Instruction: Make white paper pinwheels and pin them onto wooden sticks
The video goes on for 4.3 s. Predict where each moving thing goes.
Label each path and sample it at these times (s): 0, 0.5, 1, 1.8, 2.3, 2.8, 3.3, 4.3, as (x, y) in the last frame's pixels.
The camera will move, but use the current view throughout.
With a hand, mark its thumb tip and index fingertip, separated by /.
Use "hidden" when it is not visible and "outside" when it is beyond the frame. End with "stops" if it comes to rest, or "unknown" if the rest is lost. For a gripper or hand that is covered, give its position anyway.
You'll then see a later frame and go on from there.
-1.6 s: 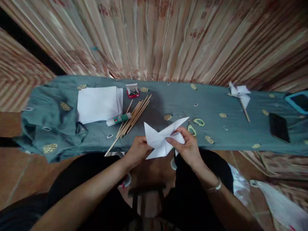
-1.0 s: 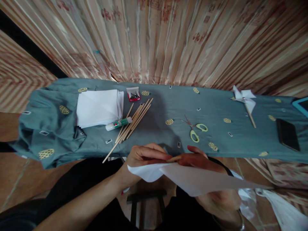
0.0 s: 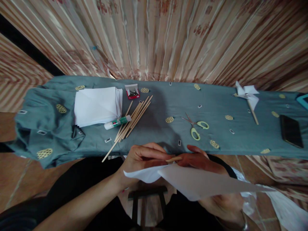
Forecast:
white paper pinwheel: (174, 176) (165, 147) (163, 144) (159, 144) (155, 145) (157, 145) stops
wooden stick: (174, 158) hidden hidden (141, 180) hidden hidden hidden hidden
left hand: (171, 164)/(172, 159) (166, 153)/(163, 151) (165, 149)/(162, 143) (162, 156)/(157, 152) (153, 156)/(152, 157) (161, 156)/(155, 156) (159, 153)/(152, 156) (160, 152)/(156, 151)
right hand: (188, 177)/(180, 167) (170, 148)/(175, 142) (166, 145)/(171, 136) (161, 144)/(163, 135) (158, 145)/(160, 136) (158, 144)/(161, 136) (159, 144)/(162, 135) (159, 143)/(165, 135)

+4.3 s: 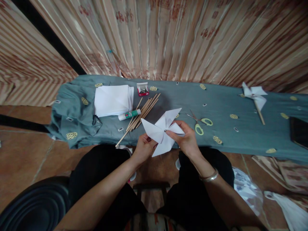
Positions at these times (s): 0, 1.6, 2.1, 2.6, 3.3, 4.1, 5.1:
white paper pinwheel: (164, 132) (167, 158) (169, 155) (170, 152) (164, 134) (164, 133) (161, 135)
wooden stick: hidden (169, 140) (173, 141) (172, 141) (151, 156) (152, 155) (153, 164)
left hand: (166, 138)/(163, 138) (169, 143)/(168, 142) (167, 149)/(169, 144) (167, 147)/(168, 144) (165, 143)/(164, 138) (165, 142)/(164, 137) (165, 149)/(162, 145)
right hand: (165, 131)/(171, 125) (180, 165)/(176, 152) (179, 166)/(175, 152) (175, 159)/(175, 146) (165, 134)/(169, 130) (165, 133)/(167, 129) (162, 136)/(165, 131)

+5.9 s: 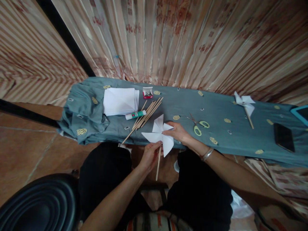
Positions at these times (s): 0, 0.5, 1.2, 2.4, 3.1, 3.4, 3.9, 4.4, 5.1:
wooden stick: (159, 158) (158, 157) (155, 157) (156, 156) (156, 156) (156, 156) (156, 155) (155, 156) (157, 150)
left hand: (164, 142)/(163, 145) (162, 140)/(162, 149) (161, 137)/(159, 152) (162, 137)/(160, 152) (161, 137)/(160, 153) (161, 137)/(160, 153) (161, 137)/(159, 152) (161, 139)/(159, 153) (161, 145)/(164, 151)

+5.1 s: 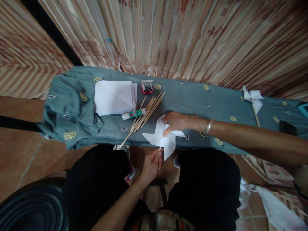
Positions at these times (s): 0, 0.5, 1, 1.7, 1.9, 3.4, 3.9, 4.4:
white paper pinwheel: (163, 135) (164, 134) (163, 135) (164, 134) (165, 134) (176, 108) (178, 106) (179, 105)
wooden stick: (159, 154) (159, 153) (159, 153) (160, 154) (160, 153) (168, 126) (169, 125) (168, 123)
left hand: (164, 150)/(167, 154) (163, 150)/(166, 152) (163, 150)/(166, 151) (165, 151)/(167, 151) (165, 150)/(167, 151) (174, 127)/(173, 128) (172, 126)/(175, 126) (172, 125)/(169, 122)
right hand: (164, 137)/(167, 129) (164, 136)/(168, 129) (164, 136)/(166, 129) (165, 137)/(169, 129) (165, 136)/(170, 130) (215, 110)/(190, 113) (183, 117)/(178, 113) (186, 115)/(180, 114)

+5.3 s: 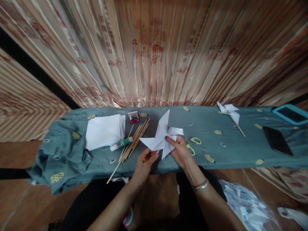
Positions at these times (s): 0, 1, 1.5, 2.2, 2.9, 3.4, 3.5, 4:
white paper pinwheel: (164, 137) (163, 136) (161, 135) (171, 146) (172, 145) (170, 143) (170, 143) (169, 141)
wooden stick: (157, 153) (157, 157) (151, 157) (157, 159) (157, 159) (156, 161) (156, 161) (153, 167)
left hand: (160, 154)/(159, 149) (162, 155)/(159, 151) (156, 155)/(153, 153) (161, 162)/(158, 160) (160, 165)/(159, 160) (160, 164)/(161, 162) stops
right hand: (166, 138)/(167, 138) (165, 136)/(164, 135) (188, 131)/(187, 127) (173, 147)/(172, 142) (174, 146)/(174, 143) (173, 143)/(172, 141) (172, 143)/(172, 141) (171, 140)/(171, 140)

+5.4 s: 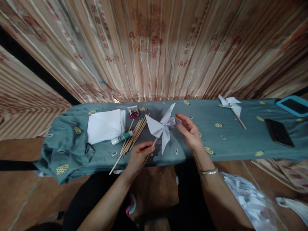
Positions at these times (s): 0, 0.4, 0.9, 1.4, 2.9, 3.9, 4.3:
white paper pinwheel: (164, 126) (167, 132) (168, 134) (167, 128) (166, 128) (162, 125) (163, 126)
wooden stick: (153, 145) (154, 148) (154, 149) (154, 147) (152, 154) (152, 149) (154, 148)
left hand: (157, 148)/(154, 144) (157, 151)/(156, 148) (158, 152)/(157, 150) (156, 150)/(155, 146) stops
right hand: (175, 125)/(176, 116) (169, 134)/(169, 130) (171, 134)/(171, 131) (176, 130)/(173, 128) (168, 130)/(168, 128) (183, 123)/(176, 121) (179, 124)/(179, 123)

